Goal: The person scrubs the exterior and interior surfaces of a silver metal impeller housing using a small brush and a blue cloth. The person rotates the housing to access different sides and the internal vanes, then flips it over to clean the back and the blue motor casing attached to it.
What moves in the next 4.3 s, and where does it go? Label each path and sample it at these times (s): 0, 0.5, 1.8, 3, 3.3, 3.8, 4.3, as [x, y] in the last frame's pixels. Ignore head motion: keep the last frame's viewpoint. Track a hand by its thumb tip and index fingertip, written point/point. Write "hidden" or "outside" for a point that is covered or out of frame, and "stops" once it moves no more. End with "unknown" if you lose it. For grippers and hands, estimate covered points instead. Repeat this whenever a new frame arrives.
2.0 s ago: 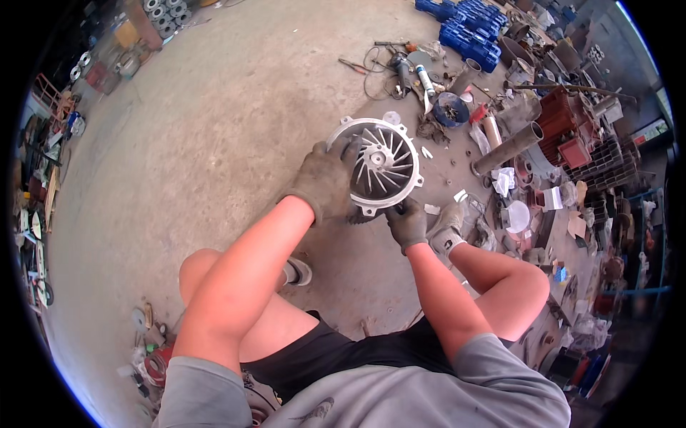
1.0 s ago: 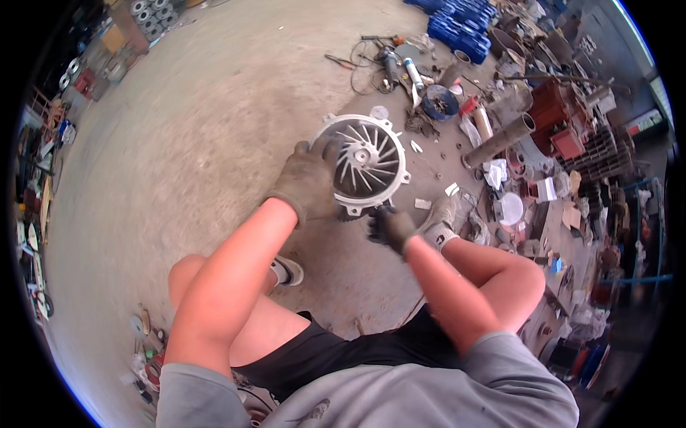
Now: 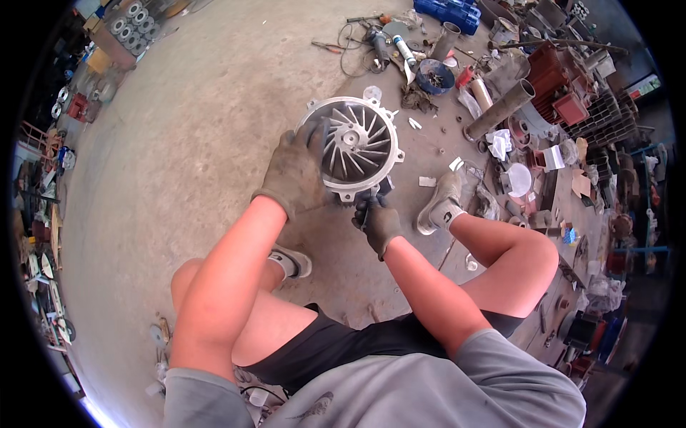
small steel open-end wrench: [369, 205] hidden [388, 190] [375, 203] [382, 200] [401, 174] [361, 206]
right hand: [372, 194]/[362, 195] [378, 175]/[375, 170] [384, 186]/[386, 201] [373, 201]/[365, 202] [382, 206]/[377, 210] [391, 178]/[395, 180] [356, 207]/[347, 204]

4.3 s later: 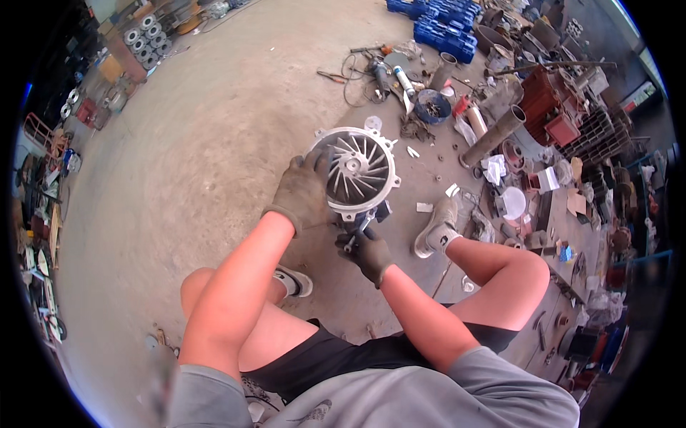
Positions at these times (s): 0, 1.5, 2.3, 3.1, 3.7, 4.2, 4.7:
silver impeller housing with blue motor: [355, 172] [352, 172] [355, 180] [342, 190] [340, 188] [348, 185] [350, 180]
small steel open-end wrench: [361, 228] [375, 223] [365, 221] [361, 219] [365, 213] [360, 217] [372, 205]
left hand: [337, 210]/[320, 152] [333, 207]/[323, 150] [344, 213]/[323, 151] [313, 222]/[310, 151] [312, 222]/[310, 151] [346, 188]/[318, 158] [328, 215]/[333, 154]
right hand: [356, 229]/[348, 226] [379, 229]/[372, 232] [360, 226]/[352, 232] [367, 218]/[356, 233] [370, 215]/[363, 218] [368, 218]/[361, 225] [378, 205]/[378, 208]

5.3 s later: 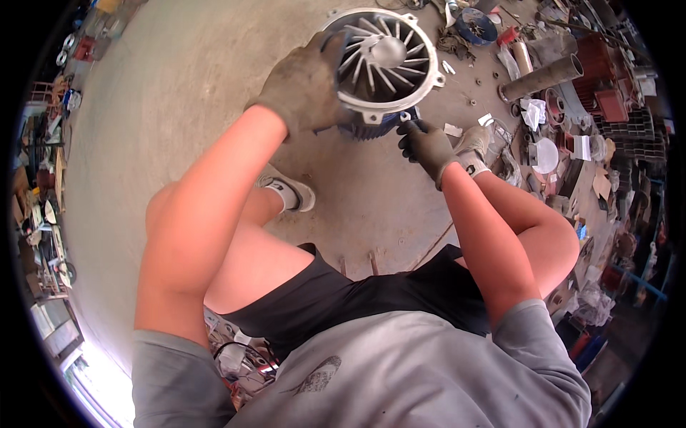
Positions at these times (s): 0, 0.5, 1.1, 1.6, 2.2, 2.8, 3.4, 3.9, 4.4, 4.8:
small steel open-end wrench: [407, 122] [401, 130] [407, 125] [412, 122] [395, 130] [410, 146] hidden hidden [410, 133] [410, 132]
left hand: [355, 103]/[339, 33] [357, 105]/[338, 33] [351, 109]/[334, 36] [350, 112]/[334, 42] [353, 112]/[331, 36] [359, 121]/[368, 34] [345, 104]/[371, 47] [343, 97]/[359, 40] [342, 99]/[345, 31] [345, 104]/[353, 33]
right hand: [405, 121]/[400, 134] [403, 126]/[392, 118] [406, 113]/[408, 126] [410, 115]/[411, 117] [395, 125]/[391, 123] [413, 148]/[406, 157] [417, 114]/[405, 100] [406, 118]/[409, 121] [407, 136]/[399, 144] [420, 112]/[415, 104]

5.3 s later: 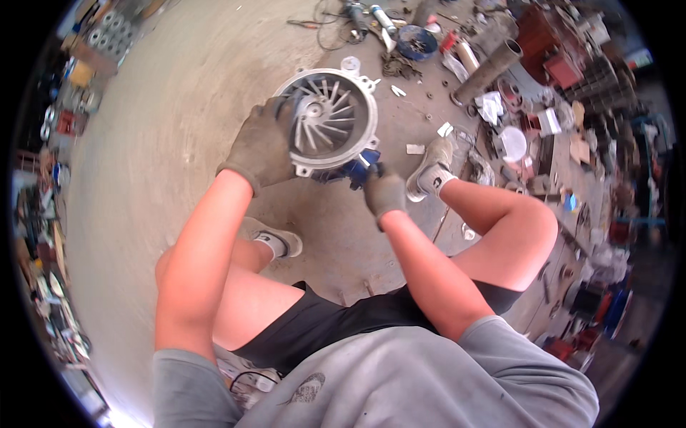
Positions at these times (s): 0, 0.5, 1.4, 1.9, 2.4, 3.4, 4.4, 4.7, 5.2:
silver impeller housing with blue motor: [326, 123] [335, 135] [346, 131] [337, 125] [320, 120] [317, 119] [317, 118] [315, 120] [321, 117]
small steel open-end wrench: [367, 164] [419, 161] [353, 179] [339, 169] [344, 169] [354, 169] [348, 167] [348, 171] [349, 176]
left hand: [295, 155]/[288, 99] [300, 171]/[295, 100] [327, 138]/[280, 136] [299, 149]/[280, 96] [303, 161]/[293, 90] [314, 163]/[280, 99] [301, 172]/[288, 87] [293, 188]/[291, 96] [285, 153]/[291, 96]
right hand: [371, 165]/[375, 166] [417, 167]/[411, 164] [358, 173]/[352, 168] [343, 170]/[340, 172] [345, 168]/[348, 174] [354, 170]/[353, 179] [350, 170]/[353, 180] [355, 162]/[360, 169] [344, 178]/[339, 179]

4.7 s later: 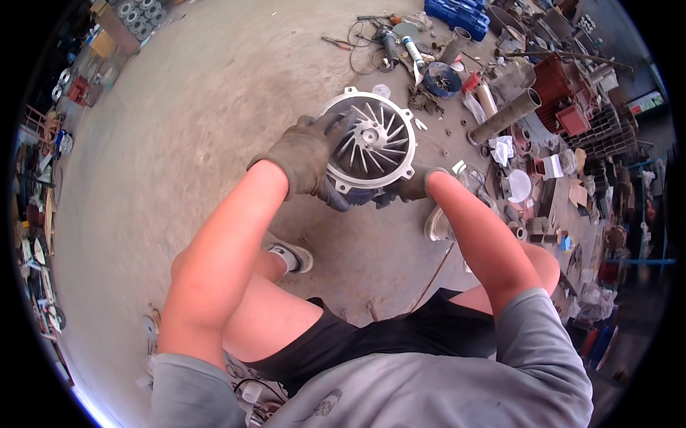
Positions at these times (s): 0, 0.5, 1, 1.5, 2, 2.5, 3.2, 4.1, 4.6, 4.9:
small steel open-end wrench: [377, 196] [375, 201] [385, 197] [379, 201] [384, 206] hidden hidden hidden hidden [401, 193]
left hand: [337, 206]/[347, 116] [329, 170]/[344, 115] [336, 176]/[340, 109] [332, 175]/[334, 111] [358, 200]/[347, 114] [357, 195]/[352, 121] [348, 180]/[346, 118] [351, 183]/[343, 122] [350, 183]/[341, 126] [345, 184]/[335, 127]
right hand: [387, 189]/[389, 195] [371, 202]/[365, 202] [384, 198]/[382, 209] [379, 204]/[372, 204] [386, 206]/[381, 215] [395, 176]/[398, 180] [394, 177]/[398, 174] [400, 174]/[406, 172] [404, 169]/[401, 163] [400, 189]/[403, 191]

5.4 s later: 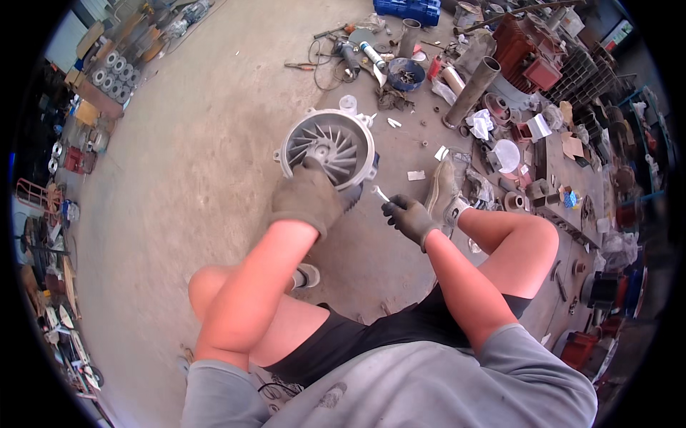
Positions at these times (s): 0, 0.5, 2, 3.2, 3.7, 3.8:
small steel open-end wrench: [383, 197] [378, 175] hidden [407, 144] [375, 191] [375, 187]
left hand: [348, 195]/[306, 161] [320, 197]/[300, 137] [319, 192]/[296, 138] [349, 187]/[291, 153] [328, 210]/[310, 136] [315, 209]/[308, 139]
right hand: [389, 204]/[384, 207] [374, 177]/[380, 174] [375, 177]/[382, 177] [412, 148]/[409, 158] [381, 190]/[384, 193] [379, 186]/[383, 187]

